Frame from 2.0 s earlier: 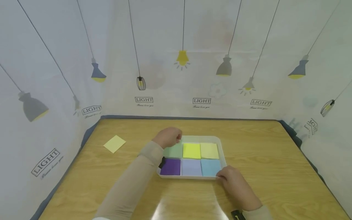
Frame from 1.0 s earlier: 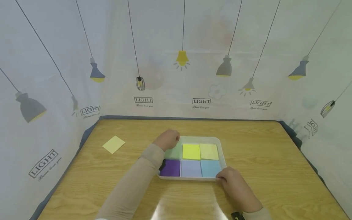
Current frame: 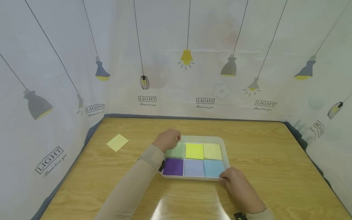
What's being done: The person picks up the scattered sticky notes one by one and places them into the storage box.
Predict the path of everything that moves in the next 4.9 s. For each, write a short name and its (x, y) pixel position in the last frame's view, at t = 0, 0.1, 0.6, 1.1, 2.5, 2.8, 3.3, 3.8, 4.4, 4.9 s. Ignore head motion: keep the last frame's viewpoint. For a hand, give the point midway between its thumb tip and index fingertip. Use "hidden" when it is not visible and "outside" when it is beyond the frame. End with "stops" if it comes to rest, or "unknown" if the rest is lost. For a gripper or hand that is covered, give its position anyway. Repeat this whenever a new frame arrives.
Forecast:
left hand: (179, 139) (178, 139) (168, 139) (160, 140) (130, 140) (124, 138) (121, 141) (119, 141) (120, 139) (120, 134)

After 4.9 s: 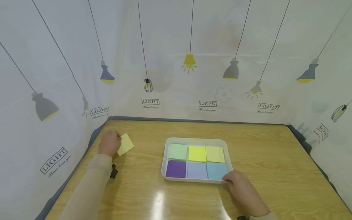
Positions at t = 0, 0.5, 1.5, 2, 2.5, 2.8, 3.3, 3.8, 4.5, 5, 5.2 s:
pale yellow sticky note: (124, 144) (127, 142) (141, 140) (157, 139) (167, 139) (174, 141) (191, 143) (201, 144) (215, 151) stops
left hand: (123, 136) (128, 135) (142, 133) (158, 132) (166, 132) (174, 133) (189, 136) (200, 137) (212, 142) (216, 143) (216, 142)

